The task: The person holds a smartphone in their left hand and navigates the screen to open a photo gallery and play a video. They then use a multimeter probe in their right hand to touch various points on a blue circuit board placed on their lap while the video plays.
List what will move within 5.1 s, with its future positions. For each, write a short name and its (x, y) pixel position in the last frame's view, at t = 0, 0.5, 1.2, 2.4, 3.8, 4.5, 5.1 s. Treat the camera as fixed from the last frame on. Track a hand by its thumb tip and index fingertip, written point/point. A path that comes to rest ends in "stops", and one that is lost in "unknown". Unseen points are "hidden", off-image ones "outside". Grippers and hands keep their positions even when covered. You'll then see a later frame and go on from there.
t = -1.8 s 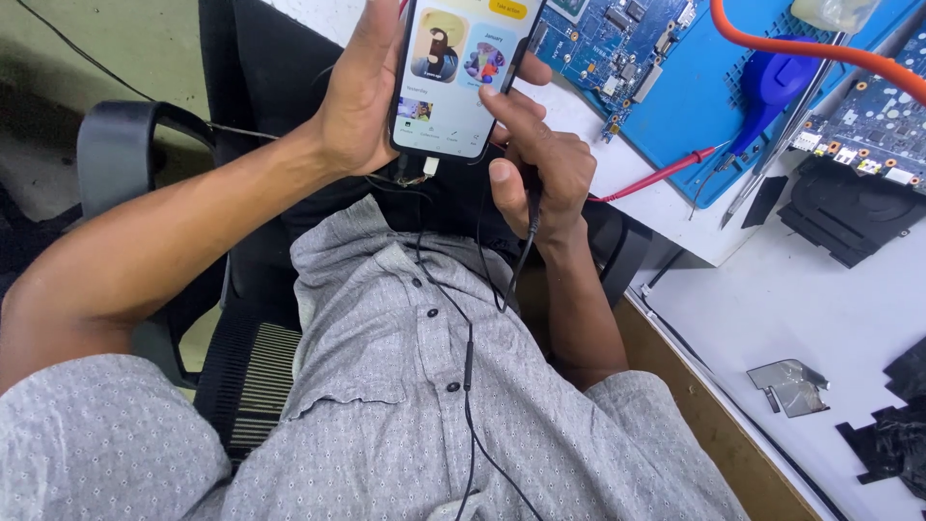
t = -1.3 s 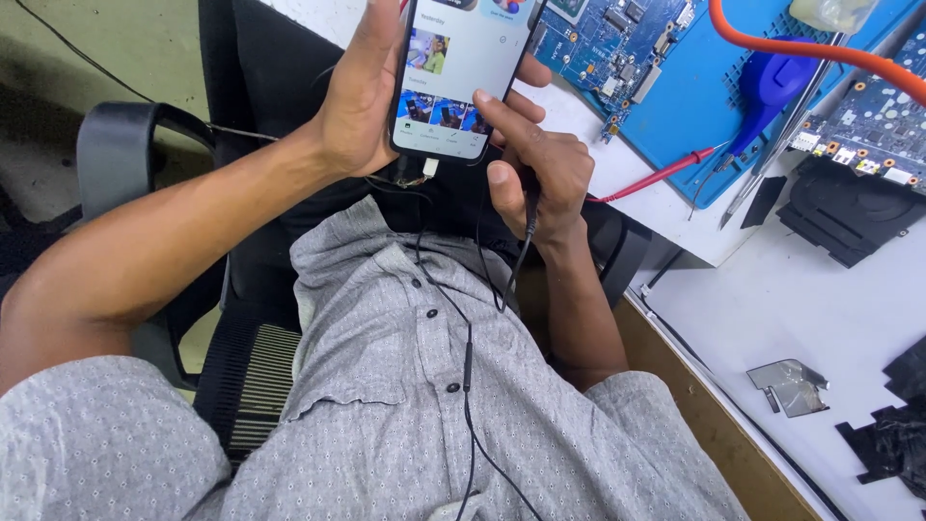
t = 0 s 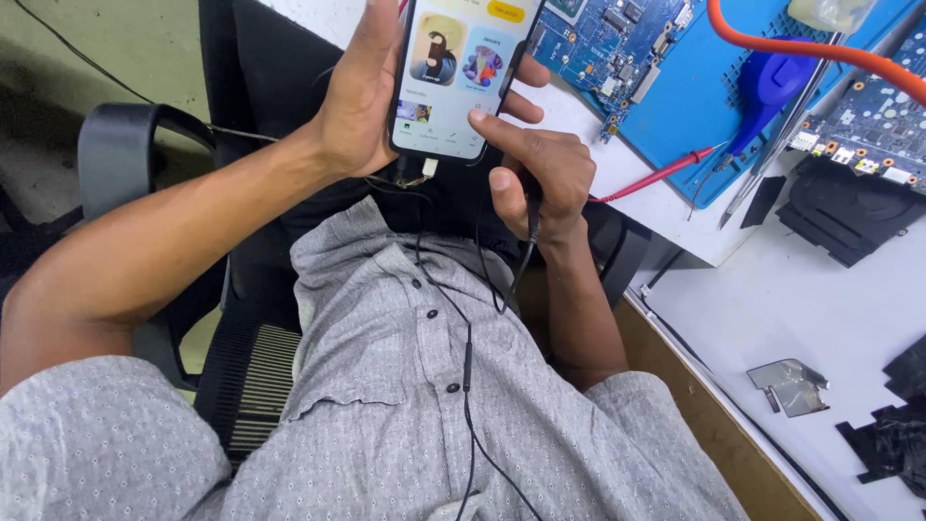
black smartphone: (463, 61) (459, 62) (461, 63) (480, 59) (468, 62) (469, 71) (477, 79)
black multimeter probe: (532, 207) (537, 216) (530, 208) (492, 220) (577, 198) (590, 178) (578, 197)
left hand: outside/(531, 27) (376, 3)/(530, 28) (377, 3)/(529, 29) (399, 35)/(504, 18) (385, 9)/(538, 54) (387, 21)/(506, 34) (391, 41)/(538, 59)
right hand: (499, 169)/(482, 122) (504, 171)/(471, 152) (494, 167)/(473, 124) (437, 200)/(449, 119) (560, 157)/(575, 92) (575, 130)/(575, 73) (560, 153)/(559, 85)

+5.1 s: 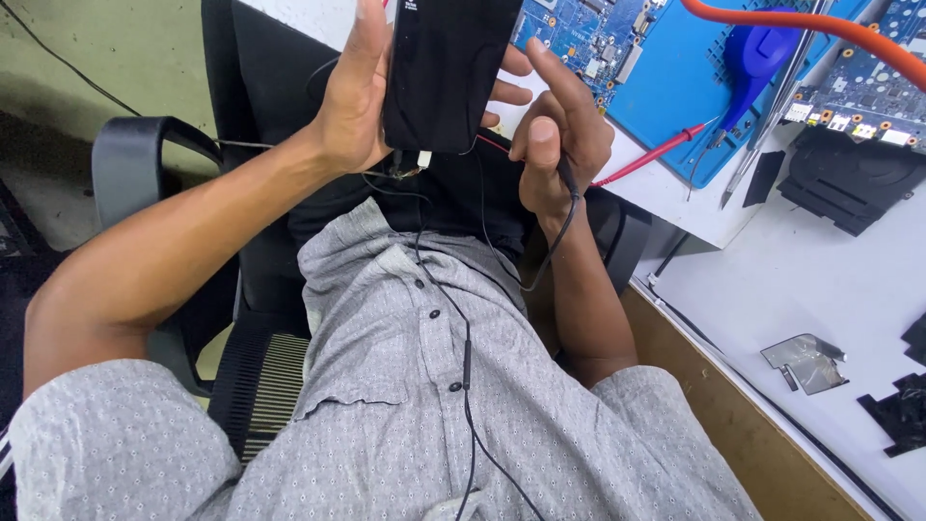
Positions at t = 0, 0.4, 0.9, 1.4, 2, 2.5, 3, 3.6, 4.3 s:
black smartphone: (451, 52) (448, 50) (449, 51) (448, 53) (455, 34) (453, 16) outside outside outside
black multimeter probe: (564, 171) (539, 163) (548, 154) (589, 169) (633, 153) (673, 82) (686, 59) (679, 48) (676, 43)
left hand: (362, 13)/(512, 34) (361, 6)/(508, 26) (362, 9)/(502, 28) (360, 16)/(504, 19) outside/(510, 26) outside/(504, 23) outside/(498, 21) outside/(498, 25) outside/(504, 17)
right hand: (542, 127)/(537, 61) (507, 133)/(503, 68) (523, 123)/(521, 60) (587, 136)/(518, 90) (668, 126)/(586, 111) (665, 61)/(653, 43) (680, 40)/(653, 38) (676, 28)/(643, 24) (704, 28)/(641, 28)

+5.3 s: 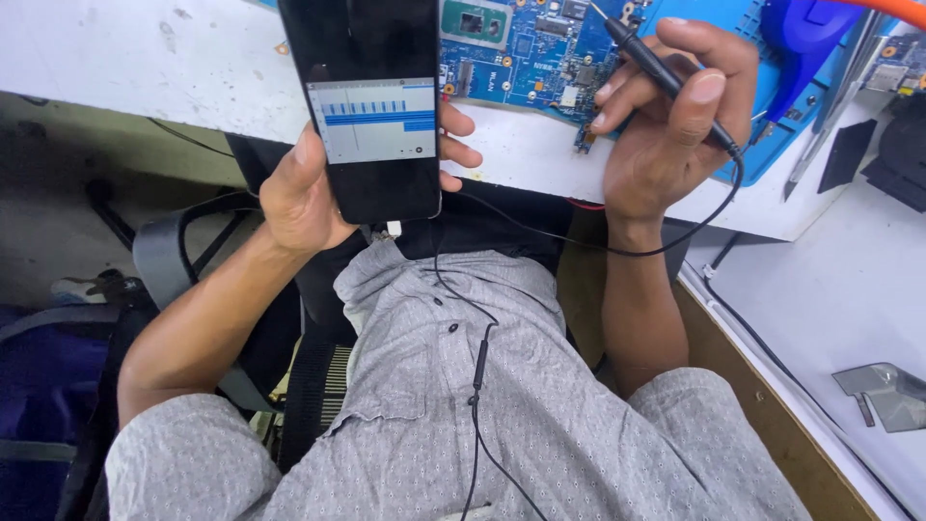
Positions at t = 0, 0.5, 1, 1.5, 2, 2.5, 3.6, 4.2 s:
black multimeter probe: (663, 75) (669, 93) (658, 104) (639, 97) stops
right hand: (717, 85)/(665, 37) (737, 103)/(632, 86) (712, 92)/(613, 96) (686, 83)/(592, 85) stops

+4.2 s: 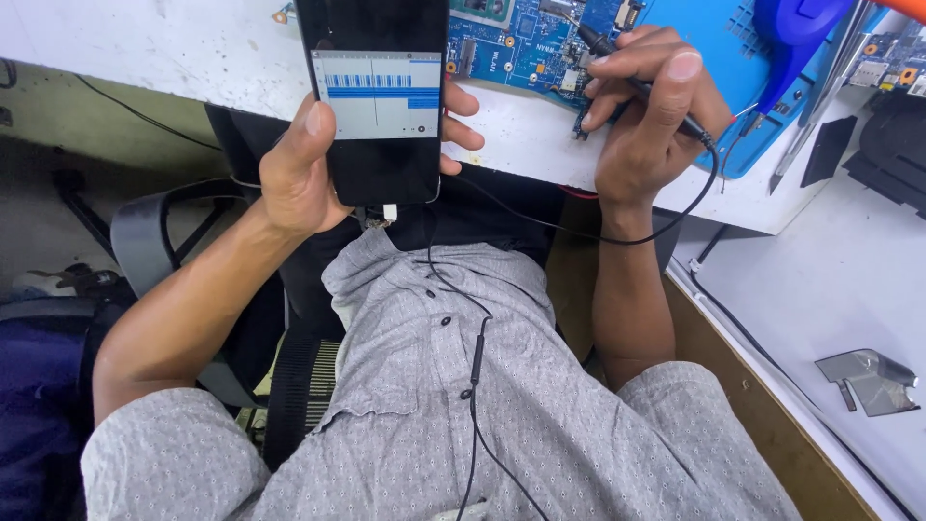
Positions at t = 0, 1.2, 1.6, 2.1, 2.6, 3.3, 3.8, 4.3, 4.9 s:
right hand: (685, 68)/(597, 74) (689, 80)/(597, 73) (685, 78)/(600, 75) (679, 74)/(597, 68) (683, 70)/(598, 75) (683, 72)/(597, 76) (681, 74)/(596, 78) (687, 75)/(599, 78) (627, 65)/(630, 38)

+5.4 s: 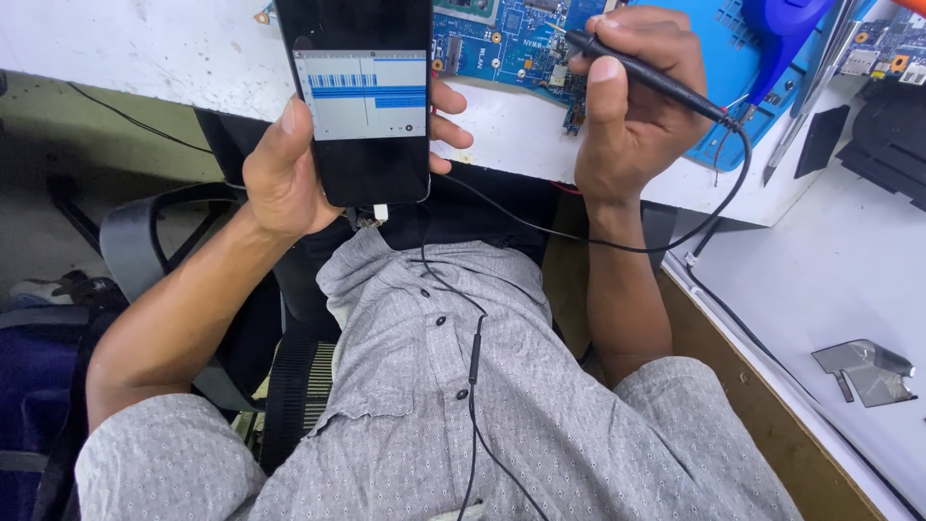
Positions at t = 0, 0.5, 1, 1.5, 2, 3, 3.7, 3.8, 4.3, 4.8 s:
black smartphone: (362, 91) (361, 91) (361, 91) (360, 89) (361, 89) (360, 89) (359, 88) (359, 88) (355, 90) outside
black multimeter probe: (642, 72) (623, 68) (622, 67) (621, 66) (621, 66) (621, 65) (618, 66) (622, 66) (631, 66) (654, 66)
left hand: (297, 110)/(432, 67) (298, 108)/(434, 69) (299, 110)/(434, 69) (301, 110)/(432, 67) (302, 110)/(433, 68) (300, 111)/(432, 67) (300, 109)/(432, 68) (300, 110)/(431, 67) (280, 114)/(424, 68) outside
right hand: (611, 57)/(606, 35) (592, 52)/(590, 31) (587, 49)/(588, 28) (584, 48)/(586, 27) (585, 46)/(586, 25) (591, 48)/(588, 28) (585, 48)/(586, 27) (589, 46)/(587, 26) (603, 50)/(601, 30) (626, 58)/(629, 22)

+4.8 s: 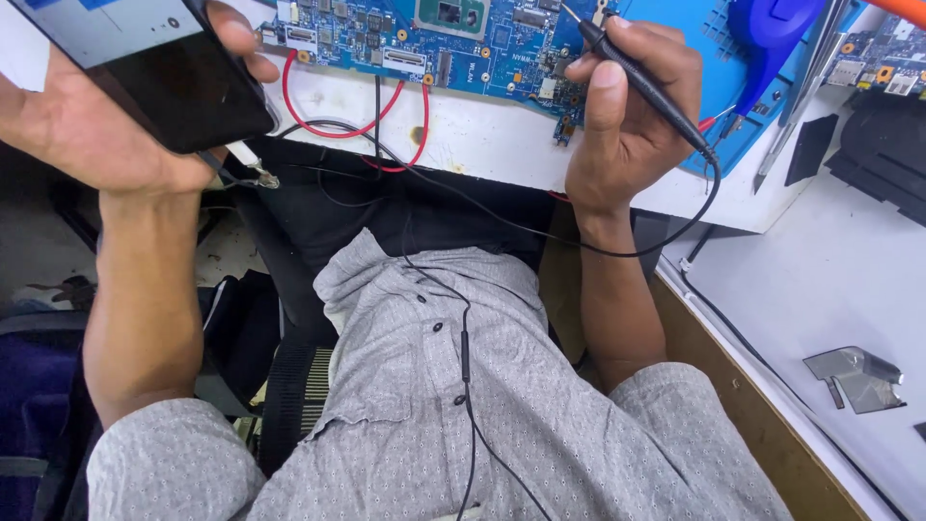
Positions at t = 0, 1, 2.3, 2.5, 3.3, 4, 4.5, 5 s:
black smartphone: (109, 14) (217, 53) (255, 58) stops
black multimeter probe: (639, 81) (640, 85) (650, 102) (626, 96) (609, 92) stops
left hand: outside (30, 92)/(284, 22) (143, 105)/(332, 41) (143, 104)/(329, 37) stops
right hand: (612, 74)/(615, 39) (621, 71)/(611, 27) (638, 75)/(600, 68) (617, 76)/(592, 52) (594, 69)/(565, 50) stops

